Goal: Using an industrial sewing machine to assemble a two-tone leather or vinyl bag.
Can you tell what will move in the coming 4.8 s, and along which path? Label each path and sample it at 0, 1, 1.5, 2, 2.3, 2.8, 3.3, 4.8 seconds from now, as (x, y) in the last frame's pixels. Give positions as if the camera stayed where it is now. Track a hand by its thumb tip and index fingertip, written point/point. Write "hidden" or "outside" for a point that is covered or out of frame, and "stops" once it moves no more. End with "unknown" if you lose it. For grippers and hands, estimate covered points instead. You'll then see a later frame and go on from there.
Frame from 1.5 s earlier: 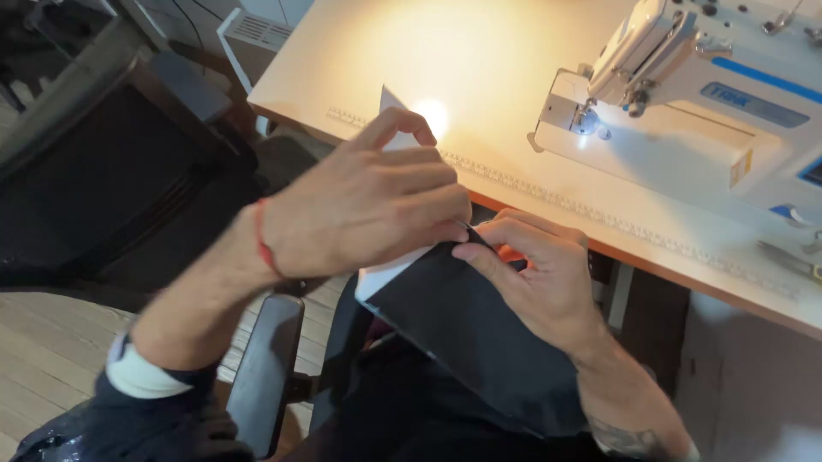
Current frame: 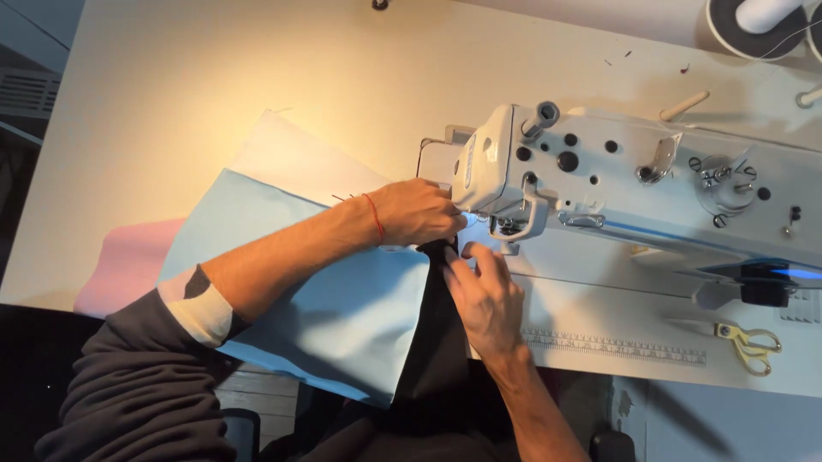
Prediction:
blue, pink and black vinyl bag panels: (315, 263) (338, 253) (337, 252) (318, 252) (303, 256) (305, 256) (321, 245) (319, 256)
left hand: (445, 236)/(443, 224) (451, 205)/(465, 181) (455, 178)/(442, 152) (421, 291)/(400, 293) (410, 264)/(410, 236) (426, 252)/(423, 241) (431, 256)/(456, 237) (432, 256)/(449, 232)
right hand: (447, 273)/(451, 254) (462, 299)/(468, 268) (464, 296)/(474, 297) (451, 284)/(463, 253) (437, 294)/(459, 254) (437, 299)/(459, 251) (441, 295)/(472, 255) (444, 298)/(456, 261)

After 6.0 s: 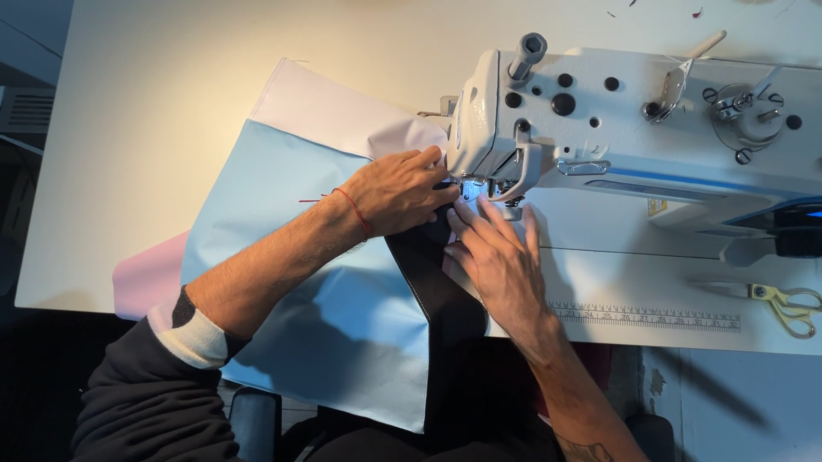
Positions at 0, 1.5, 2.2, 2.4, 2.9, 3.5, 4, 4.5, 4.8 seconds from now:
blue, pink and black vinyl bag panels: (319, 246) (309, 239) (310, 252) (307, 251) stops
left hand: (430, 221)/(446, 190) (442, 208)/(438, 202) (435, 227)/(438, 193) (438, 225)/(449, 195) (439, 222)/(450, 197) (432, 227)/(451, 195) stops
right hand: (452, 254)/(453, 221) (449, 250)/(453, 215) (513, 197)/(514, 172) (512, 195)/(515, 171) (510, 194)/(511, 168) (760, 315)/(753, 278) unknown

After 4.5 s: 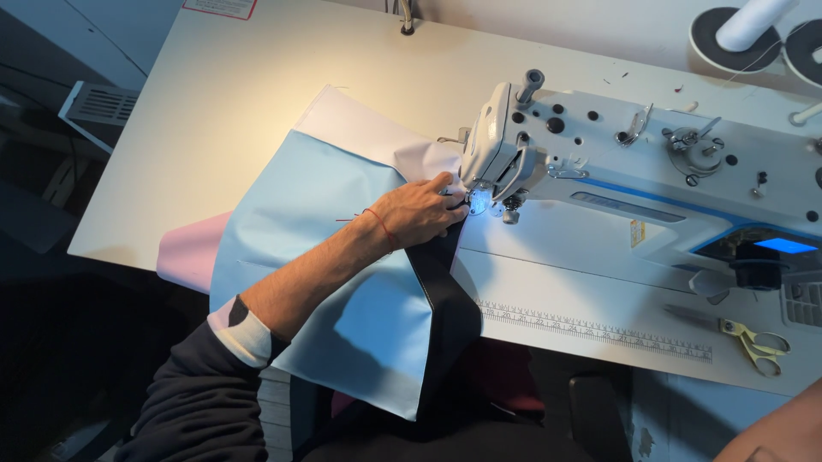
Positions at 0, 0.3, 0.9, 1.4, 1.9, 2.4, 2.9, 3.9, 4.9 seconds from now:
blue, pink and black vinyl bag panels: (329, 246) (330, 243) (327, 240) (329, 244) (327, 244) (331, 252) (341, 252) (346, 280) (346, 277)
sewing machine reverse lever: (709, 284) (708, 286) (682, 289) (707, 282) (715, 279) stops
left hand: (444, 232)/(463, 209) (443, 233)/(464, 210) (441, 230)/(461, 207) (443, 231)/(461, 210) (449, 224)/(459, 207) (434, 420)/(438, 339) (358, 415)/(359, 407) (388, 411)/(390, 409) (418, 440)/(395, 432)
right hand: (756, 311)/(771, 284) (681, 311)/(696, 290) (670, 306)/(679, 292) (665, 305)/(698, 280) (564, 312)/(580, 292) (480, 349)/(474, 313) (458, 366)/(450, 344) (424, 386)/(426, 374) (442, 391)/(439, 366)

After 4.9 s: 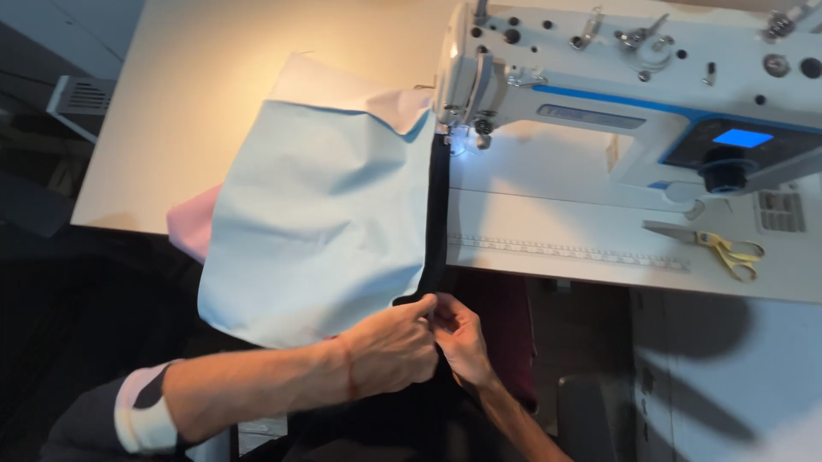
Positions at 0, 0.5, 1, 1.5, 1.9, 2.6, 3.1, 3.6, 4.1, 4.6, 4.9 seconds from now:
blue, pink and black vinyl bag panels: (327, 216) (330, 205) (325, 192) (330, 193) (331, 199) (323, 193) (324, 198) (328, 201) (328, 204) (327, 199) (326, 195)
left hand: (404, 359)/(383, 354) (419, 261)/(416, 261) (405, 248)/(400, 247) (397, 260)/(409, 245) (415, 266)/(424, 263) (430, 241)/(417, 236) (426, 239)/(415, 231) (425, 248)/(419, 233) (428, 255)/(427, 233) (426, 250)/(425, 226) (426, 245)/(425, 221)
right hand: (429, 323)/(425, 300) (439, 292)/(432, 305) (417, 296)/(420, 296) (431, 286)/(432, 301) (435, 295)/(442, 306) (429, 274)/(425, 286) (432, 281)/(429, 282) (436, 271)/(431, 282) (435, 273)/(435, 279) (436, 280)/(430, 289) (432, 282)/(426, 293)

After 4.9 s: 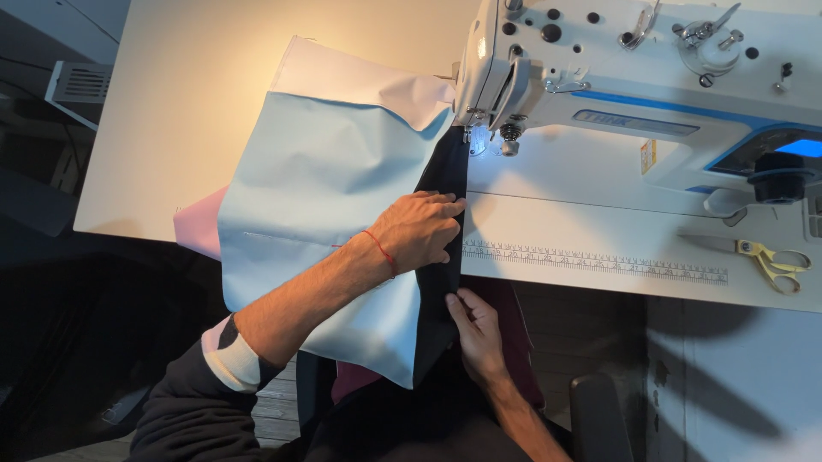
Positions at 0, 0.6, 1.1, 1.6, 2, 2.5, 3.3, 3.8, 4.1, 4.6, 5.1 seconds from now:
blue, pink and black vinyl bag panels: (334, 208) (333, 193) (333, 180) (329, 162) (329, 153) (335, 138) (342, 149) (338, 171) (346, 155) (348, 156) (347, 162)
left hand: (441, 262)/(440, 236) (441, 248)/(440, 222) (440, 235)/(430, 215) (437, 219)/(429, 200) (451, 201)/(451, 187) (451, 178)/(433, 183) (443, 210)/(454, 194) (395, 310)/(402, 261) (410, 265)/(429, 242) (438, 284)/(453, 277) (429, 315)/(436, 301)
right hand: (447, 299)/(440, 309) (453, 296)/(444, 303) (452, 289)/(442, 288) (446, 290)/(445, 314) (449, 288)/(446, 311) (452, 284)/(435, 301) (464, 298)/(463, 291) (462, 276)/(484, 227) (459, 280)/(476, 248) (462, 286)/(467, 285) (464, 306)/(460, 294)

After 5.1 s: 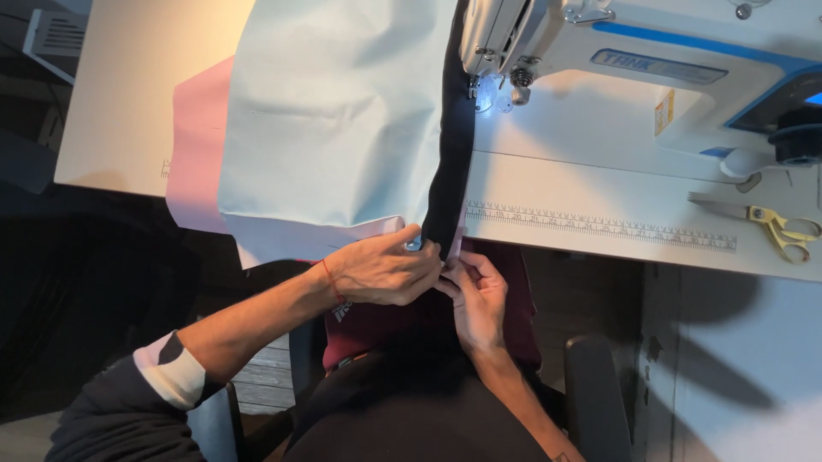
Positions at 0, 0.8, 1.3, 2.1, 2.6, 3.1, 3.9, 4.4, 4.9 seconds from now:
blue, pink and black vinyl bag panels: (331, 103) (337, 102) (334, 110) (332, 93) (325, 91) (318, 91) (317, 83) (324, 70) (325, 57)
left hand: (419, 272)/(427, 258) (425, 276)/(424, 268) (435, 284)/(419, 287) (438, 173)/(439, 174) (416, 184)/(439, 165) (407, 200)/(424, 173) (409, 196)/(437, 166) (413, 178)/(442, 149) (408, 164)/(449, 140)
right hand: (457, 267)/(453, 255) (455, 269)/(447, 252) (451, 258)/(440, 253) (440, 252)/(433, 249) (439, 252)/(432, 257) (437, 253)/(431, 256) (436, 257)/(453, 249) (444, 244)/(448, 234) (444, 234)/(445, 230)

